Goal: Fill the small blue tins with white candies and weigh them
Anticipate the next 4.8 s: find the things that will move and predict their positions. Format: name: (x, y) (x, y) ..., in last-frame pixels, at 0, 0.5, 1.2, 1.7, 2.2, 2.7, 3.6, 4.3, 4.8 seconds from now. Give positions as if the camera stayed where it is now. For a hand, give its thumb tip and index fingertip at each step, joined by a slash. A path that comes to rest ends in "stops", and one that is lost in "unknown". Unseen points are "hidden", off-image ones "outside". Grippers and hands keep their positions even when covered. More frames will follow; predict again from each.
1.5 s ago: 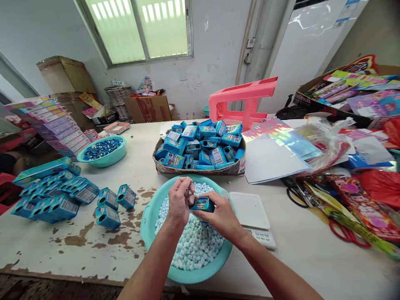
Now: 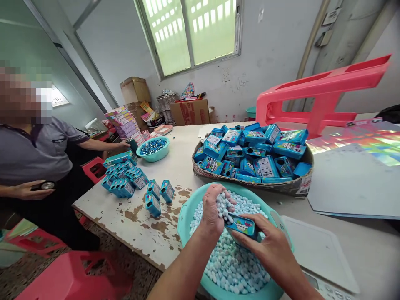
small blue candy tin: (241, 226) (242, 216) (238, 218) (238, 216) (244, 222) (312, 235) (325, 236) stops
small blue candy tin: hidden hidden hidden hidden hidden (304, 163) (289, 158) (314, 145) outside
left hand: (220, 185)/(222, 190) (223, 180)/(222, 185) (226, 180)/(225, 189) (228, 179)/(227, 188) (227, 183)/(224, 192) (254, 262)/(250, 234) (231, 229)/(234, 225) (233, 233)/(235, 224) (238, 233)/(236, 231)
right hand: (239, 230)/(242, 218) (235, 220)/(238, 209) (231, 221)/(233, 210) (230, 219)/(232, 209) (240, 225)/(241, 212) (312, 237)/(313, 220) (282, 165)/(282, 155) (321, 143)/(332, 135) outside

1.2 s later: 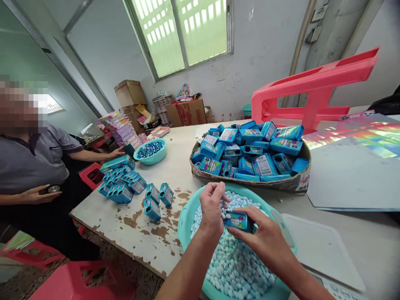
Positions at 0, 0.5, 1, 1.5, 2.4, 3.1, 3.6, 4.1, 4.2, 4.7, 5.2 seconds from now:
small blue candy tin: (238, 222) (238, 220) (243, 225) (313, 236) (326, 235) stops
small blue candy tin: hidden hidden hidden (300, 162) (286, 156) (309, 143) outside (287, 240) (264, 235) (241, 221) (239, 224)
left hand: (223, 183)/(223, 192) (226, 182)/(225, 192) (225, 186)/(222, 196) (257, 267)/(251, 237) (232, 233)/(235, 228) (234, 237)/(236, 227) (239, 236)/(237, 234) (221, 199)/(222, 205) (221, 192)/(222, 199) (218, 185)/(218, 196) (225, 186)/(223, 194)
right hand: (230, 226)/(233, 213) (230, 224)/(231, 213) (240, 229)/(241, 216) (313, 238)/(313, 221) (280, 164)/(279, 154) (316, 141)/(326, 132) outside (265, 240)/(272, 225) (249, 237)/(254, 224) (229, 226)/(232, 215) (231, 227)/(233, 215)

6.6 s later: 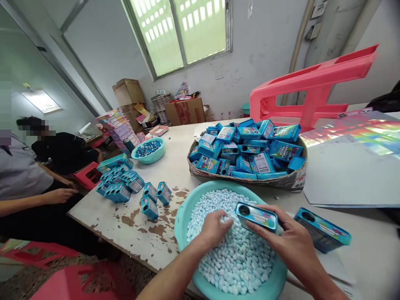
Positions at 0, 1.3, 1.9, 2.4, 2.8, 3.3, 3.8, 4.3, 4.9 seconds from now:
small blue candy tin: (322, 231) (322, 231) (322, 231) (322, 231) (322, 231) (322, 231) (275, 227) (245, 226) (275, 226)
small blue candy tin: (257, 219) (234, 218) (253, 221) (256, 228) outside outside stops
left hand: (231, 215)/(223, 217) (221, 179)/(219, 193) (174, 165)/(168, 158) (227, 223)/(223, 219) (226, 224)/(223, 226) (214, 198)/(213, 207) (215, 184)/(218, 197) (228, 180)/(229, 197) (237, 193)/(234, 202)
right hand: (247, 219)/(254, 208) (224, 217)/(226, 207) (243, 219)/(247, 206) (258, 230)/(261, 214) outside (360, 286)/(375, 263) (286, 238)/(287, 221) (247, 235)/(247, 220) (285, 235)/(285, 219)

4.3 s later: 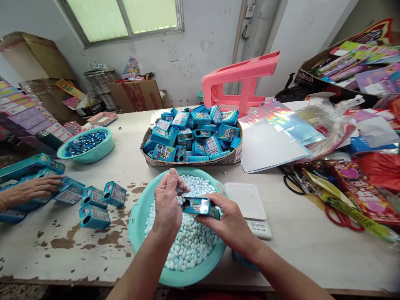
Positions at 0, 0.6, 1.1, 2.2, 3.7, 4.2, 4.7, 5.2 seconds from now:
small blue candy tin: (199, 208) (221, 200) (251, 195) (249, 195) (194, 197) (116, 215) stops
small blue candy tin: (245, 260) (245, 260) (245, 260) (245, 260) hidden hidden hidden (250, 192)
left hand: (176, 169)/(179, 186) (187, 180)/(186, 189) (182, 230)/(180, 221) (183, 226)/(178, 222) (183, 203)/(179, 186) (112, 218)/(108, 213) (196, 241)/(193, 214) (197, 231)/(192, 214)
right hand: (198, 217)/(198, 203) (226, 207)/(226, 193) (255, 198)/(257, 187) (290, 236)/(290, 229) (214, 208)/(215, 182) unknown

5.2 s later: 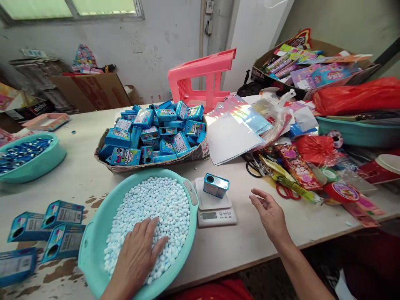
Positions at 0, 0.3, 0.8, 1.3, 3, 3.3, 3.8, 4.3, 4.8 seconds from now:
small blue candy tin: (216, 186) (216, 186) (216, 185) (170, 216) (215, 188) stops
small blue candy tin: hidden hidden hidden hidden (173, 200) (176, 210) (183, 237) (154, 228) (150, 223)
left hand: (164, 237)/(159, 220) (162, 235)/(158, 229) (139, 220)/(138, 219) (109, 188)/(118, 208) (160, 225)/(160, 206) (168, 254)/(161, 219) (158, 222)/(154, 221) (112, 198)/(118, 204) (112, 193)/(116, 202)
right hand: (252, 195)/(253, 190) (252, 199)/(252, 194) (220, 192)/(225, 178) (171, 226)/(170, 209) unknown

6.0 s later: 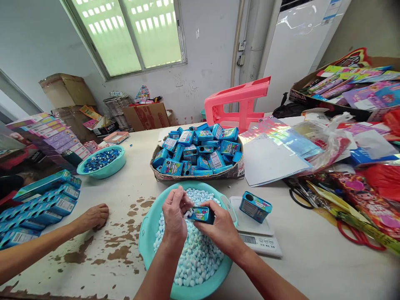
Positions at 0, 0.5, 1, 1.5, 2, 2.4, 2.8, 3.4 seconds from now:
small blue candy tin: (201, 215) (213, 214) (216, 215) (198, 221) (199, 217) (206, 210) (204, 217) (279, 274)
left hand: (182, 187)/(185, 195) (183, 186)/(185, 192) (199, 223)/(194, 225) (176, 188)/(178, 197) (181, 184)/(180, 192) (186, 182)/(185, 192) (191, 184)/(187, 193) (176, 206)/(178, 206)
right hand: (199, 222)/(198, 211) (209, 218)/(213, 204) (211, 215)/(216, 203) (194, 228)/(195, 215) (195, 226)/(196, 211) (200, 220)/(201, 206) (198, 228)/(203, 210) (280, 284)/(279, 266)

